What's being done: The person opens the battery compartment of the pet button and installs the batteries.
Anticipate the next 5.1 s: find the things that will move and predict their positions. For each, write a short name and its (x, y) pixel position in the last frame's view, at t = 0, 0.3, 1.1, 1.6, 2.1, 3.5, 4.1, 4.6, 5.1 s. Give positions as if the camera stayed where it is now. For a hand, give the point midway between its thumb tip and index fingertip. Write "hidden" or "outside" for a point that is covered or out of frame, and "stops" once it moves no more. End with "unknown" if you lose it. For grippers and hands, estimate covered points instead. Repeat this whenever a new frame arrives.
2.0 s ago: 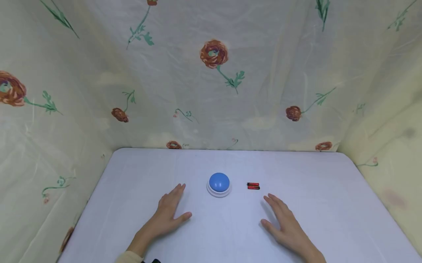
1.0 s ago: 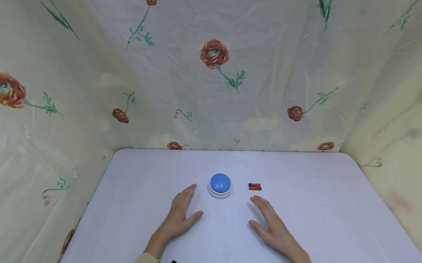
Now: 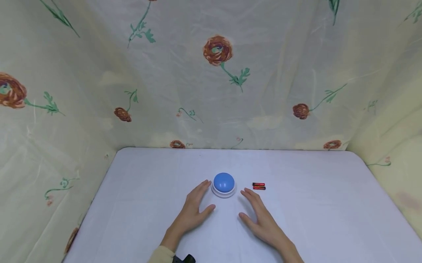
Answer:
round blue and white pet button: (224, 185) (224, 185) (224, 186) (224, 188) (221, 190) stops
right hand: (246, 197) (243, 193) (237, 184) (236, 184) (234, 186) stops

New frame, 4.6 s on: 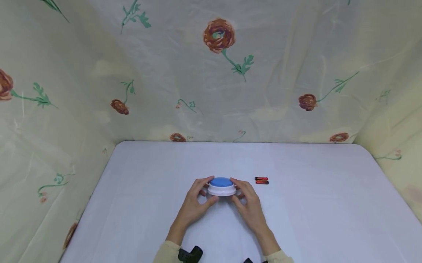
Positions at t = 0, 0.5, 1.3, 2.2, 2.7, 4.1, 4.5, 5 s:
round blue and white pet button: (222, 187) (220, 187) (220, 191) (218, 191) (221, 194) stops
white battery compartment cover: hidden hidden hidden (216, 198) (220, 201) (225, 203) stops
left hand: (224, 184) (223, 183) (222, 183) (218, 181) (222, 184) (230, 190) stops
right hand: (237, 184) (236, 185) (236, 186) (235, 184) (238, 184) (234, 193) (232, 195) (231, 195)

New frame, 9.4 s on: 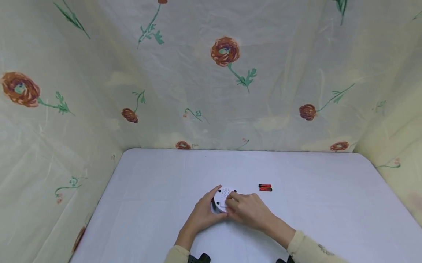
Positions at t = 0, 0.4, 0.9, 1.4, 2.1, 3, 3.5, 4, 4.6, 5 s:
white battery compartment cover: (227, 205) (226, 205) (226, 203) (227, 202) (229, 207) (236, 233) stops
right hand: (234, 203) (232, 201) (235, 200) (238, 196) (243, 205) (243, 229) (243, 232) (241, 232) (256, 211) (275, 189)

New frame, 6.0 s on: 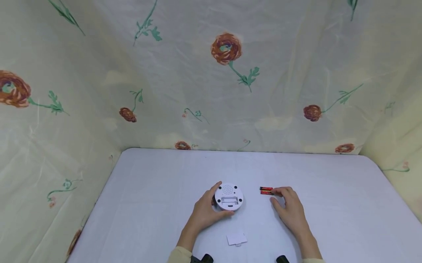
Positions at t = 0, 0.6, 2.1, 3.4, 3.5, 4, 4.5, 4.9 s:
red and black battery: (267, 193) (267, 193) (273, 187) (247, 193) (246, 193) (240, 195) (238, 198) (234, 200)
right hand: (276, 191) (276, 190) (280, 184) (255, 188) (253, 189) (249, 191) (247, 193) (245, 195)

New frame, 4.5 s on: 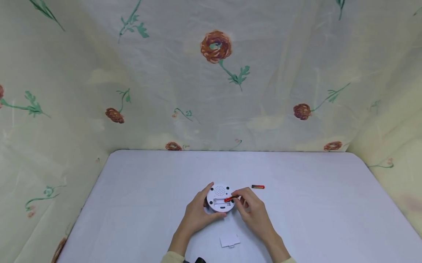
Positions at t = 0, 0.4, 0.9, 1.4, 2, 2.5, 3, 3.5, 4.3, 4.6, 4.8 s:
red and black battery: (231, 199) (227, 200) (223, 201) stops
right hand: (240, 193) (237, 195) (235, 196) (235, 196) (234, 197) (233, 195) (233, 196) (237, 193) (259, 183) stops

